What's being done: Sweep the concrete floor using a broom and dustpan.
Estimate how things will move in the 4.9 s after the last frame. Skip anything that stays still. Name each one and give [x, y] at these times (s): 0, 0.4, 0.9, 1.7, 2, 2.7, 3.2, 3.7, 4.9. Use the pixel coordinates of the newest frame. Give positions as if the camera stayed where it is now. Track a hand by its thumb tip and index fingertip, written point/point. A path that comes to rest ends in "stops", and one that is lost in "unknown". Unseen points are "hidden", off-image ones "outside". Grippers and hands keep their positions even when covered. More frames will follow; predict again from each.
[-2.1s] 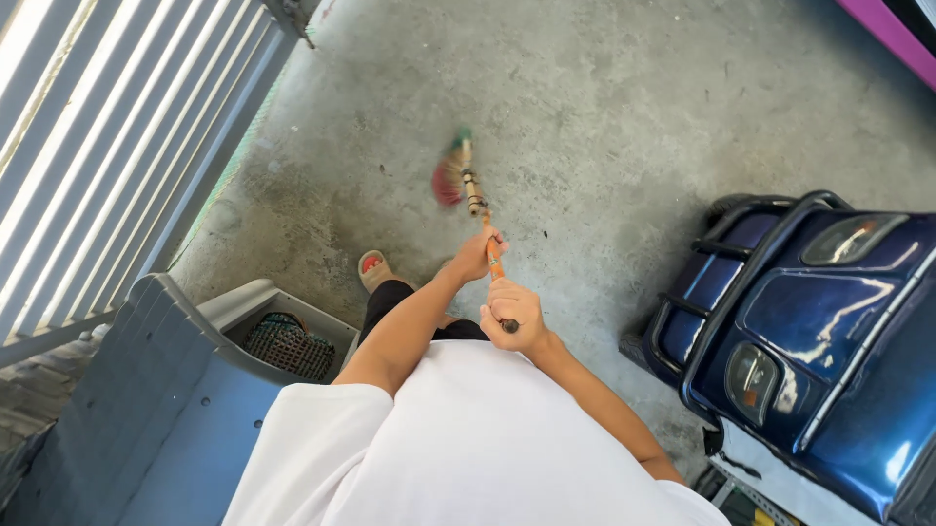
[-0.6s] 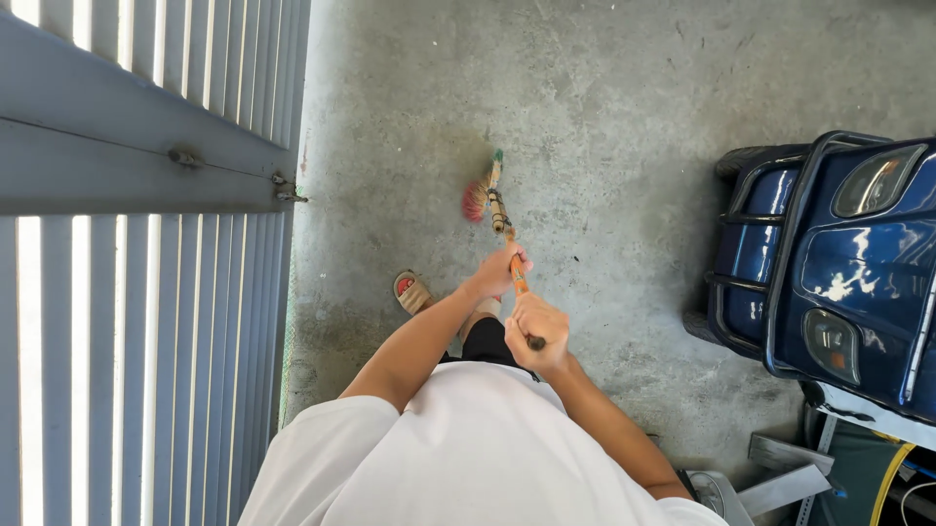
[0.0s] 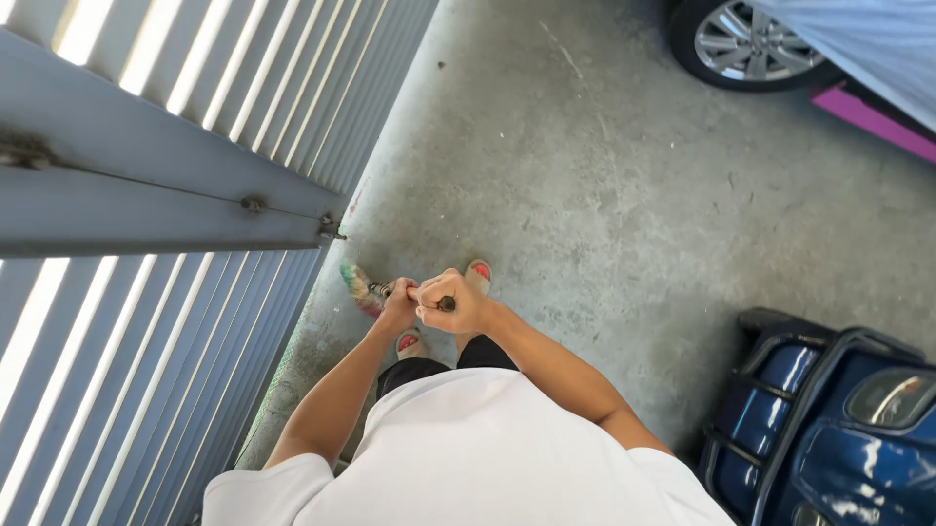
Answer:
broom with orange handle and multicolored bristles: [389, 291] [493, 172] [541, 168] [469, 15] [537, 78] outside outside outside outside
left hand: [425, 293]/[414, 283] [504, 211]/[500, 203] [555, 228]/[546, 220] [489, 77]/[479, 75] [547, 144]/[537, 142] [497, 56]/[482, 61] [608, 7]/[593, 15] outside outside
right hand: [423, 311]/[450, 307] [491, 243]/[512, 253] [568, 242]/[591, 267] [480, 14]/[495, 31] [545, 58]/[551, 83] outside outside outside outside

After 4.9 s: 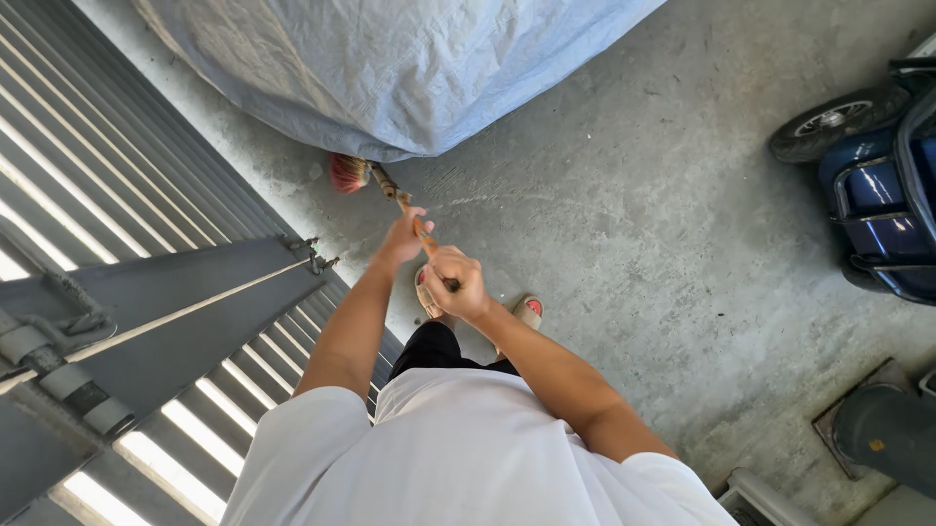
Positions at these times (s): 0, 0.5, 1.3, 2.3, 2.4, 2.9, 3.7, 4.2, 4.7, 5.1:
broom with orange handle and multicolored bristles: [405, 205] [591, 278] [694, 369] [780, 500] [760, 522] [756, 424] [796, 496] outside outside [871, 480]
left hand: [432, 222]/[422, 211] [588, 310]/[578, 300] [670, 383]/[655, 368] [718, 507]/[706, 487] [697, 524]/[689, 505] [684, 407]/[689, 401] [734, 482]/[731, 469] outside/[775, 524] outside/[771, 525] [807, 460]/[804, 450]
right hand: [428, 265]/[438, 282] [588, 351]/[598, 379] [701, 464]/[721, 489] outside outside [804, 458]/[800, 483] outside outside outside outside

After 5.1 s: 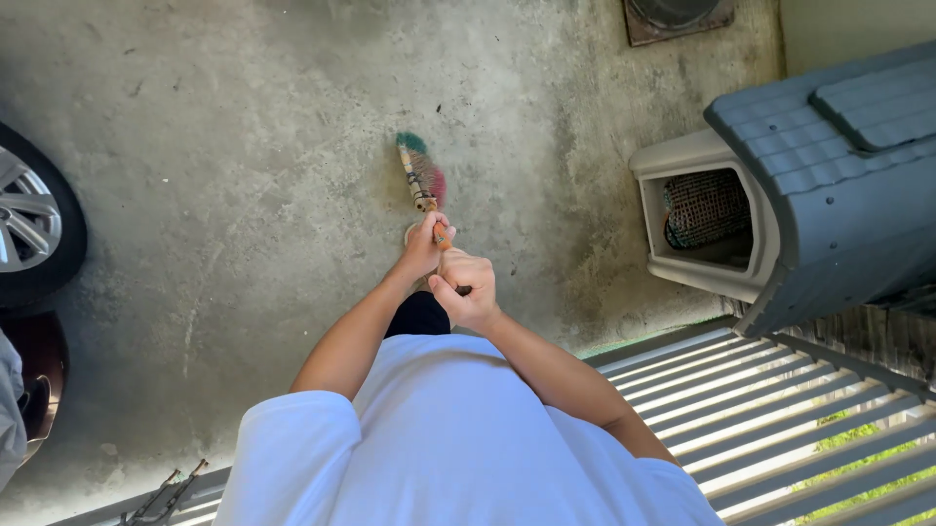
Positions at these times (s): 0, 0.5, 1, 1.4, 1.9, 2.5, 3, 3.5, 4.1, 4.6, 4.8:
broom with orange handle and multicolored bristles: [436, 219] [530, 144] [575, 47] [511, 54] [560, 41] outside outside outside outside outside outside
left hand: [454, 228]/[445, 223] [550, 191]/[539, 186] [586, 75]/[575, 76] [537, 83]/[523, 89] [588, 77]/[573, 84] [616, 6]/[597, 15] outside outside outside outside outside
right hand: [434, 276]/[456, 290] [527, 235]/[560, 253] [596, 66]/[623, 69] [622, 40]/[655, 41] [622, 44]/[653, 46] outside outside outside outside outside outside

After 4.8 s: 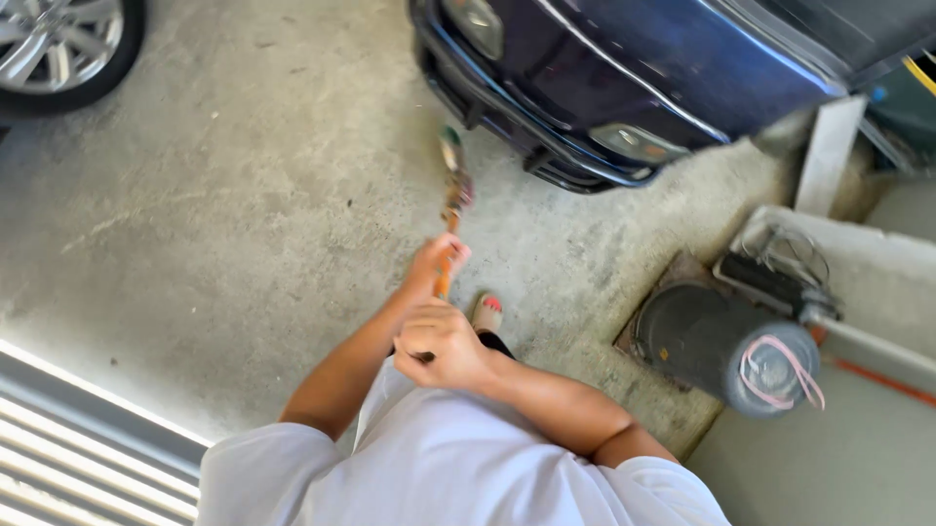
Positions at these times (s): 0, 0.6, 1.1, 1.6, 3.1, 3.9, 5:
broom with orange handle and multicolored bristles: [452, 228] [536, 285] [597, 305] [421, 176] [439, 210] [396, 248] [299, 280]
left hand: [465, 253]/[458, 251] [531, 287]/[524, 280] [593, 314]/[587, 307] [443, 186]/[434, 186] [466, 168]/[458, 182] [422, 206]/[414, 208] [358, 239]/[353, 243]
right hand: [396, 344]/[423, 356] [537, 371]/[561, 383] [559, 375]/[571, 384] [404, 240]/[431, 246] [524, 237]/[540, 217] [440, 238]/[456, 227] [317, 306]/[335, 302]

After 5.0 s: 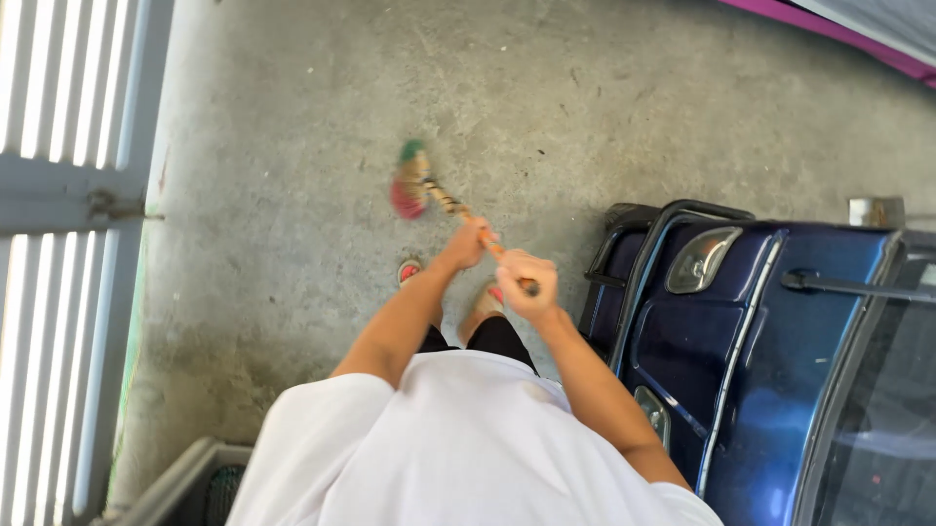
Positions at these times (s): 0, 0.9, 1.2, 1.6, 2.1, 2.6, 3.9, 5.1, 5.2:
broom with orange handle and multicolored bristles: [467, 216] [495, 99] [587, 93] outside outside outside outside [690, 3] outside
left hand: [493, 239]/[488, 236] [498, 151]/[497, 142] [584, 158]/[576, 151] [503, 47]/[503, 38] [578, 64]/[571, 57] outside outside [615, 62]/[614, 60] [610, 50]/[609, 50]
right hand: [501, 269]/[514, 285] [534, 113]/[544, 131] [623, 115]/[634, 137] outside/[570, 7] outside outside outside outside outside

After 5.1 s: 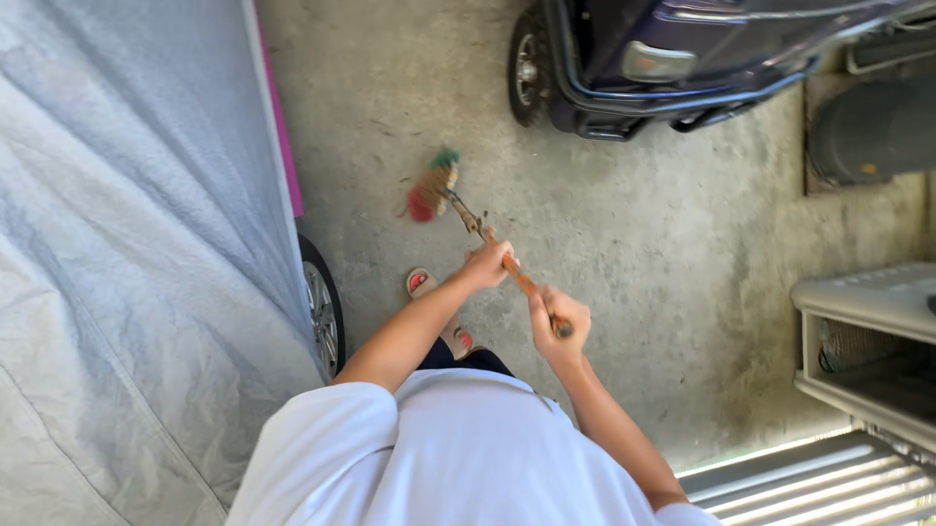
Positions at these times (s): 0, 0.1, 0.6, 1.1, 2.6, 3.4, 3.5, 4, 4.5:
broom with orange handle and multicolored bristles: [490, 241] [515, 260] [648, 326] [581, 308] [539, 305] [509, 234] [523, 216] [556, 227] [620, 189]
left hand: [518, 260]/[509, 258] [541, 285]/[532, 282] [647, 349]/[636, 339] [579, 330]/[568, 323] [542, 331]/[538, 324] [529, 274]/[517, 266] [541, 250]/[530, 241] [577, 257]/[560, 254] [609, 205]/[612, 205]
right hand: [535, 295]/[548, 319] [567, 336]/[581, 361] [627, 421]/[652, 447] [594, 409]/[612, 432] [570, 396]/[575, 426] [480, 370]/[514, 382] [493, 337]/[527, 344] [614, 351]/[655, 347] [587, 274]/[610, 275]

